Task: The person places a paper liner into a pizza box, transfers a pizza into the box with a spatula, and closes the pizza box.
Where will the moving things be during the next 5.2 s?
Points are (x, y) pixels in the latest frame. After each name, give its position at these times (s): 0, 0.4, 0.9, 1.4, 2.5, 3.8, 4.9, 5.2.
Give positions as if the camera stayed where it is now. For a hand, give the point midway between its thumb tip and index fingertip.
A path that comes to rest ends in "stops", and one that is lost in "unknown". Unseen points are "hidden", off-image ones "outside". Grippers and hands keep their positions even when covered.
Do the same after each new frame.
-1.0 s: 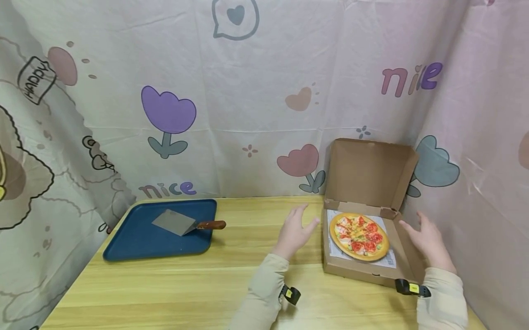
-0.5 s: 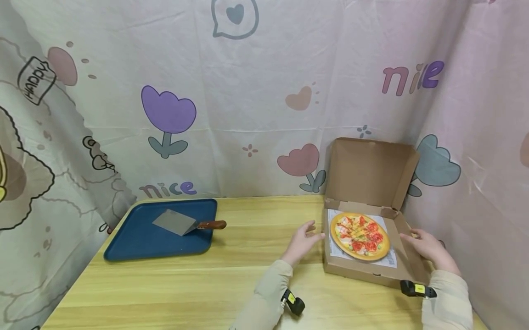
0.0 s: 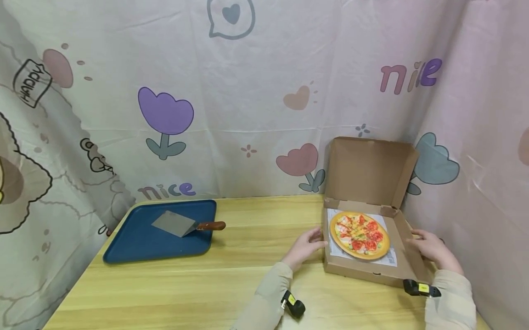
cardboard pizza box: (369, 213) (369, 212) (368, 213) (358, 213) (331, 212) (295, 212) (286, 212) (287, 212)
left hand: (321, 237) (323, 241) (320, 241) (312, 241) (285, 243) (248, 247) (239, 249) (239, 248)
right hand: (409, 237) (412, 240) (409, 241) (400, 241) (368, 236) (330, 234) (323, 232) (325, 231)

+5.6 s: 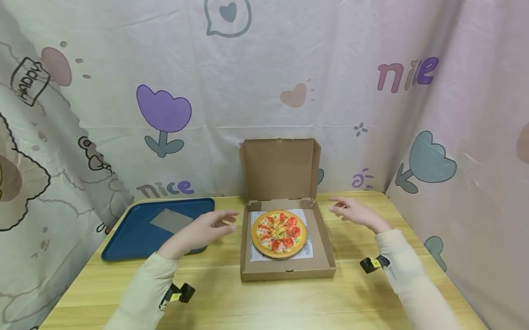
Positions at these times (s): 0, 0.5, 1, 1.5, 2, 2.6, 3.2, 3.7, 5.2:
cardboard pizza box: (284, 210) (284, 210) (284, 210) (284, 210) (284, 210) (284, 209) (284, 197) stops
left hand: (232, 222) (232, 182) (232, 161) (238, 161) (239, 163) (239, 162) (235, 157) (236, 160) (239, 147)
right hand: (325, 205) (321, 170) (316, 153) (313, 155) (311, 158) (314, 157) (313, 151) (314, 154) (312, 143)

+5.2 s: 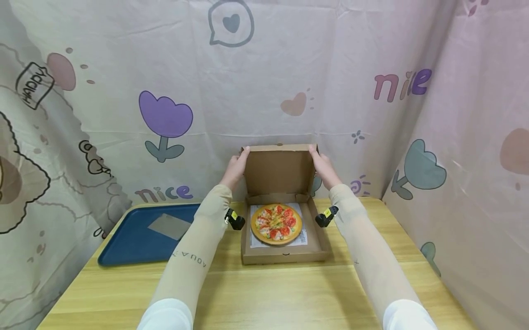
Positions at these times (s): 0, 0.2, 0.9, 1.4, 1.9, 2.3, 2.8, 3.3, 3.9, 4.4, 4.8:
cardboard pizza box: (283, 204) (283, 205) (283, 205) (283, 208) (283, 212) (284, 216) (284, 220) (284, 225) stops
left hand: (240, 152) (240, 152) (241, 154) (241, 161) (239, 171) (239, 178) (239, 187) (241, 199) (243, 213) (243, 222) (244, 226)
right hand: (311, 149) (312, 151) (312, 155) (311, 163) (310, 174) (312, 183) (313, 190) (314, 200) (313, 213) (314, 224) (314, 228)

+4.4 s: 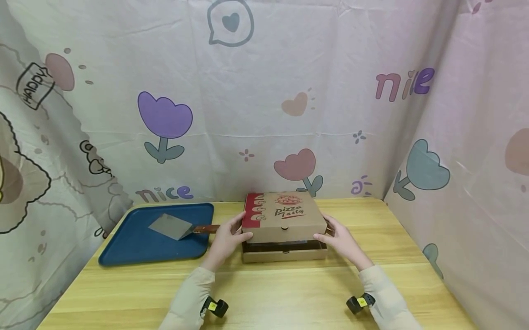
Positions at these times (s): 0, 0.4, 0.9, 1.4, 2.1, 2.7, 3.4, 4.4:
left hand: (243, 223) (243, 227) (244, 230) (244, 233) (241, 234) (236, 238) (237, 244) (237, 246)
right hand: (314, 225) (314, 229) (314, 231) (315, 233) (315, 233) (320, 231) (322, 239) (321, 239)

